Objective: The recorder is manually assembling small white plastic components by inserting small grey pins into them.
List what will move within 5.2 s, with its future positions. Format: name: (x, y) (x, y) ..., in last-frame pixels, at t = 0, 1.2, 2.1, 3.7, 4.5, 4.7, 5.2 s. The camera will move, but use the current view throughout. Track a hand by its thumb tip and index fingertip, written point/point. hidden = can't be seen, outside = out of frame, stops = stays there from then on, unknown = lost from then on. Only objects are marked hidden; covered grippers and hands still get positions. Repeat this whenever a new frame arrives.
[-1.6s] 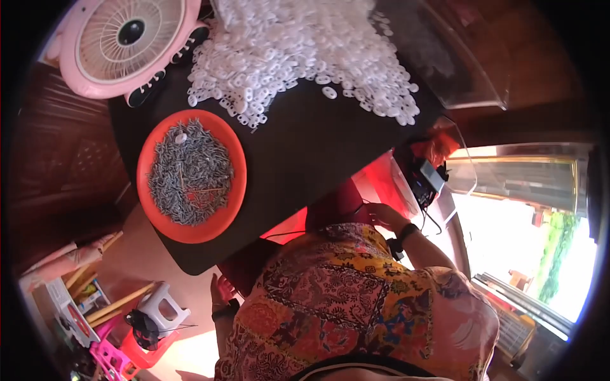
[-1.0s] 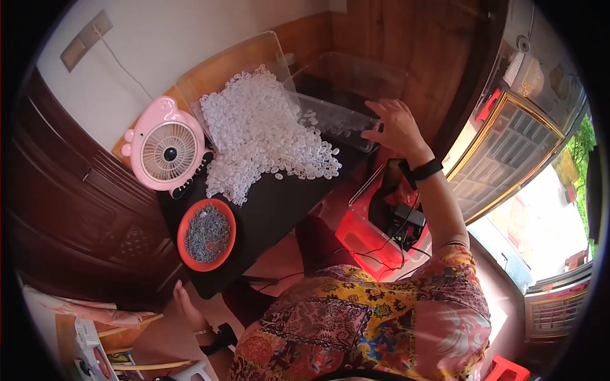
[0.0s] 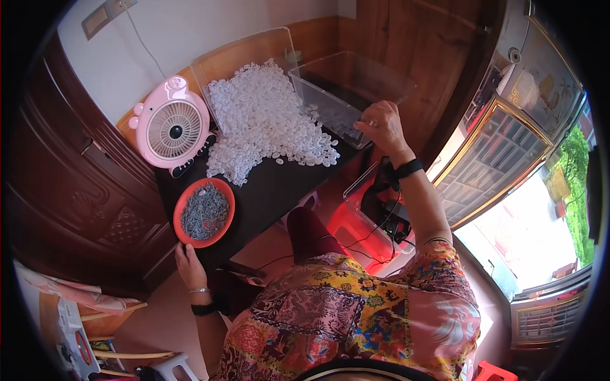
clear plastic bin: (351, 95) (368, 92) (372, 90) (351, 95) (353, 93) (352, 94) (352, 102)
pile of white plastic pieces: (262, 122) (262, 122) (266, 100) (261, 105) (267, 103) (273, 109) (264, 117)
left hand: (186, 245)/(180, 241) (269, 117)/(272, 106) (330, 101)/(321, 89) (313, 112)/(305, 102) (312, 110)/(305, 103) (288, 93)/(280, 88) (241, 111)/(212, 120)
right hand: (359, 126)/(368, 124) (349, 114)/(358, 115) (353, 102)/(359, 100) (326, 112)/(332, 108) (335, 112)/(342, 111) (333, 114)/(339, 113) (333, 127)/(339, 125)

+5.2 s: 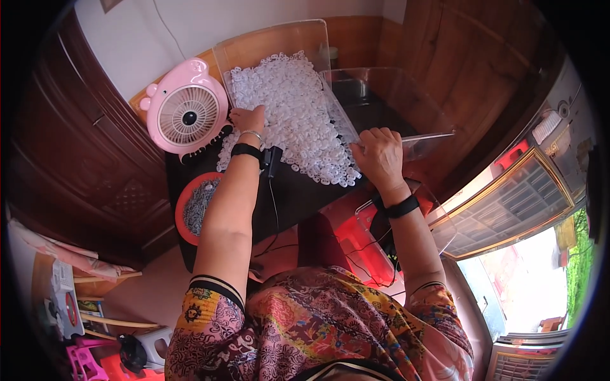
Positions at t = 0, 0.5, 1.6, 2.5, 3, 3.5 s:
clear plastic bin: (381, 114) (383, 118) (363, 120) (357, 115) stops
pile of white plastic pieces: (286, 116) (292, 145) (292, 145) (271, 120) stops
left hand: (262, 106)/(231, 111) (238, 102)/(244, 99) (183, 243)/(172, 229) (194, 210)/(183, 198) (189, 212)/(180, 200) (182, 231)/(170, 215)
right hand: (358, 146)/(365, 145) (349, 155)/(358, 154) (347, 180)/(350, 171) (302, 166)/(320, 145) (284, 154)/(297, 134) (277, 162)/(280, 147)

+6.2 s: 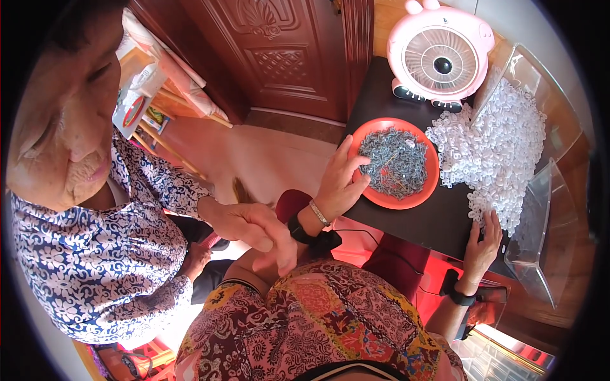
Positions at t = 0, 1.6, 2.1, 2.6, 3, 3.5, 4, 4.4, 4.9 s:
left hand: (366, 179)/(366, 162) (372, 178)/(373, 162) (371, 176)/(372, 160) (348, 173)/(345, 144) (230, 127)/(234, 121) (250, 166)/(264, 161) (235, 170)/(245, 162) (226, 186)/(238, 177) (234, 204)/(248, 194)

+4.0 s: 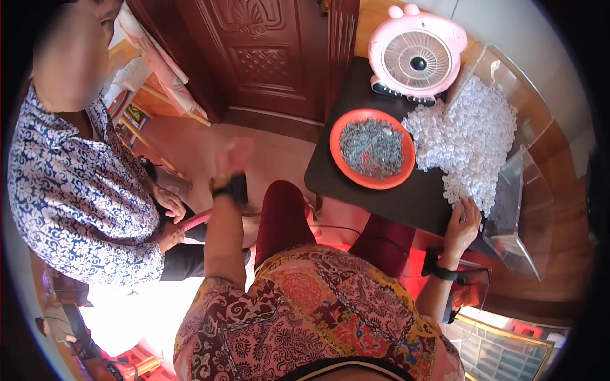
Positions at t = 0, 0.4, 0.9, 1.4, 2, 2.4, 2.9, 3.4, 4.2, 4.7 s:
left hand: (228, 147)/(238, 141) (223, 159)/(233, 153) (230, 176)/(243, 168) (246, 125)/(254, 118) (277, 164)/(285, 163) (309, 182)/(307, 168) (316, 188)/(312, 171) (316, 192)/(310, 176) (307, 202)/(302, 190) (294, 177)/(290, 167)
right hand: (459, 205)/(463, 200) (461, 221)/(465, 215) (461, 226)/(466, 220) (466, 218)/(469, 213) (448, 198)/(450, 192) (456, 201)/(458, 196) (457, 203)/(459, 199) (463, 210)/(466, 206) (452, 227)/(456, 222) (439, 184)/(443, 180)

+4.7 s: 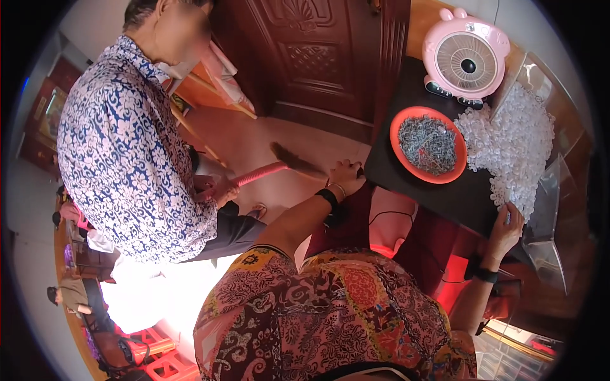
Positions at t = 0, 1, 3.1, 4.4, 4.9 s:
left hand: (362, 178)/(358, 166) (371, 162)/(368, 150) (384, 164)/(382, 151) (287, 135)/(301, 128) (328, 125)/(335, 123)
right hand: (505, 208)/(509, 204) (506, 195)/(508, 192) (514, 192)/(515, 189) (463, 208)/(463, 201) (506, 223)/(510, 214)

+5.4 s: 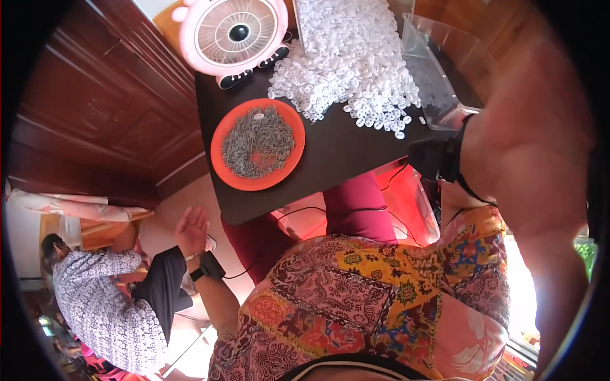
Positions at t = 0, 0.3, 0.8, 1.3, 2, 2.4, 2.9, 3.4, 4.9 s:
small white plastic piece: (258, 115) (258, 115) (258, 115) (258, 115) (263, 117) (267, 110) (267, 105) (268, 101) hidden
left hand: (182, 219)/(188, 208) (182, 218)/(187, 210) (180, 229)/(187, 222) (175, 231)/(183, 214) (202, 204)/(202, 187) (208, 164)/(210, 150) (218, 96)/(228, 92) (238, 100)/(245, 102) (226, 100)/(231, 106)

